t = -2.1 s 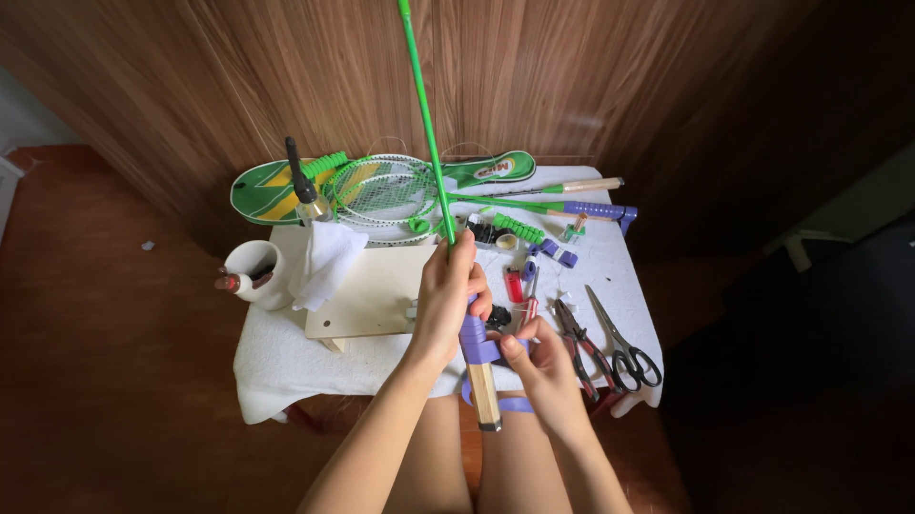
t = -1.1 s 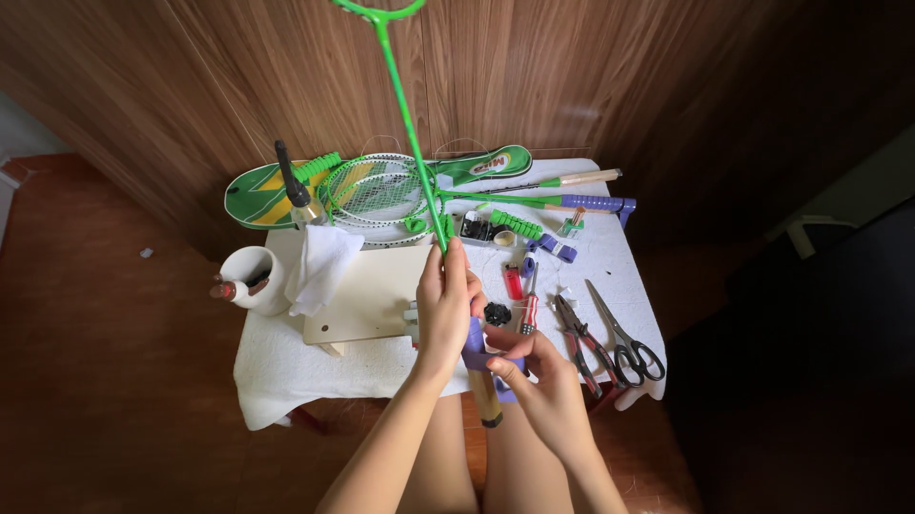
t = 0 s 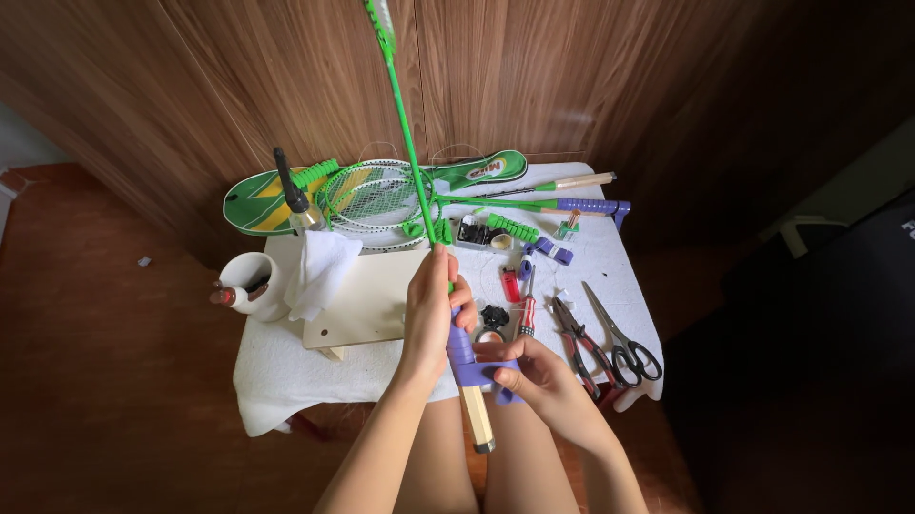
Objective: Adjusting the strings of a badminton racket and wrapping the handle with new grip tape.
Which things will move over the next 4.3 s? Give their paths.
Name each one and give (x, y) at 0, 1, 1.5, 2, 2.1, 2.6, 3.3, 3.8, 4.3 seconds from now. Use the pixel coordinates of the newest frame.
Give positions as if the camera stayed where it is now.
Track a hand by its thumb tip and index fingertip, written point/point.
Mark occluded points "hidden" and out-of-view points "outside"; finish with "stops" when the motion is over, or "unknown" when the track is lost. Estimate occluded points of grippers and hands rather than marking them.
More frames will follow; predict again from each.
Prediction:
green badminton racket: (423, 204) (426, 202) (413, 216) (408, 217) (414, 218) (422, 228) (405, 231) (420, 237) (439, 215)
left hand: (436, 246)/(449, 278) (448, 243)/(460, 272) (444, 250)/(451, 279) (439, 255)/(450, 285) (444, 255)/(453, 287) (457, 275)/(465, 314) (438, 256)/(443, 300) (457, 273)/(452, 318) (471, 266)/(471, 290)
right hand: (498, 375)/(504, 372) (504, 372)/(507, 373) (504, 363)/(498, 373) (506, 369)/(515, 367) (513, 362)/(522, 364) (507, 364)/(494, 370) (505, 369)/(503, 374) (499, 372)/(481, 376) (495, 374)/(507, 372)

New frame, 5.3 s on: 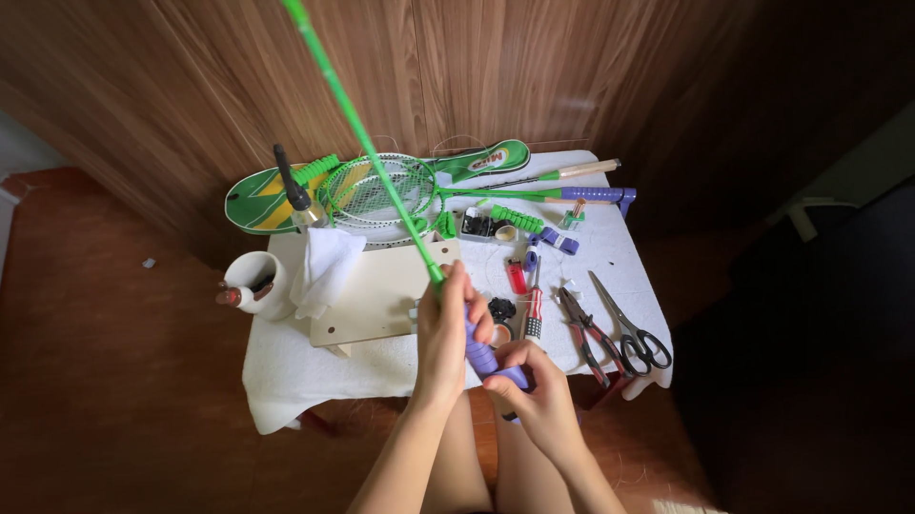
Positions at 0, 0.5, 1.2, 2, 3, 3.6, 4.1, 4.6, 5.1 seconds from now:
green badminton racket: (406, 221) (405, 225) (407, 222) (420, 221) (422, 215) (398, 219) (438, 218) (402, 214) (428, 222)
purple grip tape strip: (489, 364) (490, 383) (479, 372) (486, 355) (487, 341) (479, 370) (480, 357) (474, 376) (478, 368)
left hand: (457, 268)/(464, 298) (460, 275)/(459, 320) (449, 267)/(451, 293) (469, 260)/(467, 288) (464, 263)/(467, 275) (446, 267)/(447, 294) (473, 266)/(480, 273) (435, 255)/(446, 287) (453, 268)/(475, 296)
right hand: (492, 380)/(511, 373) (514, 379)/(509, 382) (501, 372)/(509, 369) (505, 366)/(521, 368) (497, 375)/(519, 371) (507, 366)/(506, 372) (497, 368)/(490, 370) (503, 373)/(507, 377) (506, 374)/(492, 382)

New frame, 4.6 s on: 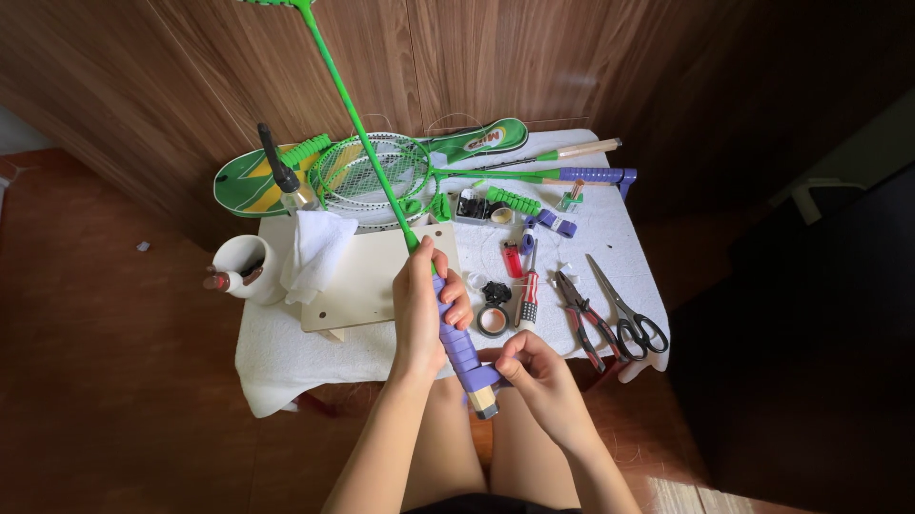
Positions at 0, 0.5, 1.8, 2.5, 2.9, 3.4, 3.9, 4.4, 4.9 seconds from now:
green badminton racket: (390, 197) (417, 206) (374, 201) (359, 198) (347, 199) (363, 203) (356, 200) (349, 203) (366, 191)
purple grip tape strip: (467, 363) (472, 355) (477, 378) (472, 351) (465, 344) (476, 356) (469, 346) (474, 356) (469, 348)
left hand: (425, 240)/(437, 274) (443, 255)/(467, 283) (416, 253)/(439, 306) (411, 230)/(422, 274) (404, 231)/(417, 274) (425, 244)/(431, 283) (406, 230)/(420, 266) (415, 250)/(427, 283) (410, 229)/(424, 259)
right hand: (498, 360)/(502, 363) (500, 362)/(487, 369) (501, 358)/(468, 357) (510, 351)/(517, 355) (503, 380)/(519, 376) (504, 352)/(503, 358) (504, 357)/(512, 356) (506, 346)/(501, 354) (504, 354)/(508, 359)

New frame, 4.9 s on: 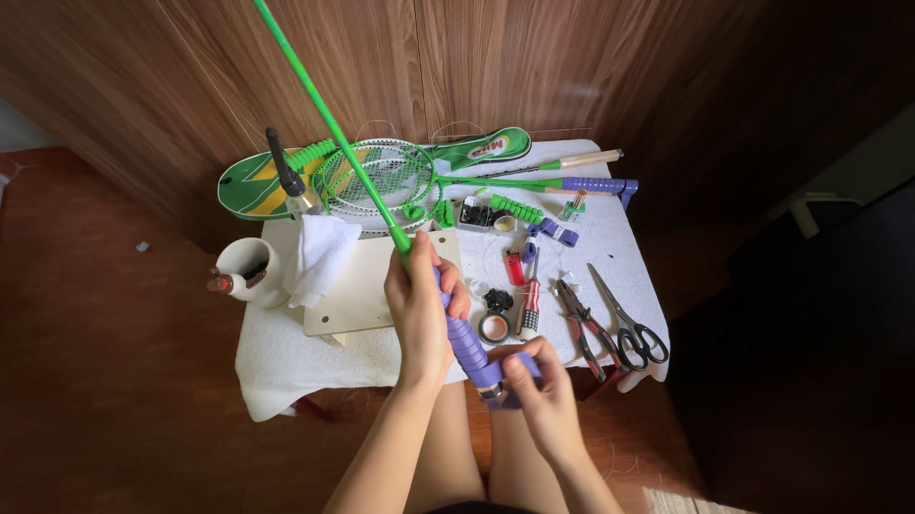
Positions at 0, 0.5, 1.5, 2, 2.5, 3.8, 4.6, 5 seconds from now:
green badminton racket: (376, 198) (386, 198) (371, 195) (354, 216) (334, 206) (336, 195) (385, 191) (347, 187)
purple grip tape strip: (473, 357) (475, 363) (472, 355) (475, 376) (469, 344) (465, 335) (467, 326) (469, 337)
left hand: (418, 237)/(431, 267) (425, 242)/(437, 273) (421, 235)/(420, 268) (415, 271)/(417, 301) (404, 230)/(415, 270) (396, 225)/(408, 256) (424, 227)/(443, 235) (403, 229)/(413, 250)
right hand: (509, 364)/(512, 368) (508, 351)/(508, 363) (521, 347)/(518, 357) (497, 359)/(484, 358) (515, 349)/(514, 353) (524, 339)/(520, 343) (504, 356)/(499, 354) (523, 351)/(516, 356)

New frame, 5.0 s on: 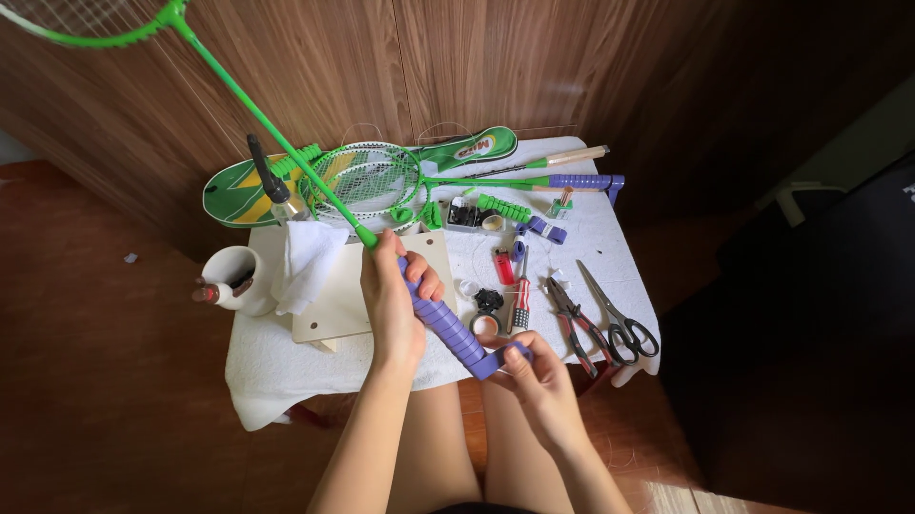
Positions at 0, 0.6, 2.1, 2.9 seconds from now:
green badminton racket: (326, 193) (320, 204) (297, 213) (309, 199)
left hand: (385, 233)/(397, 253) (377, 243)/(390, 270) (390, 241)/(416, 271) (388, 229)/(409, 265)
right hand: (512, 350)/(505, 356) (509, 351)/(501, 358) (528, 354)/(524, 351) (533, 345)/(526, 353)

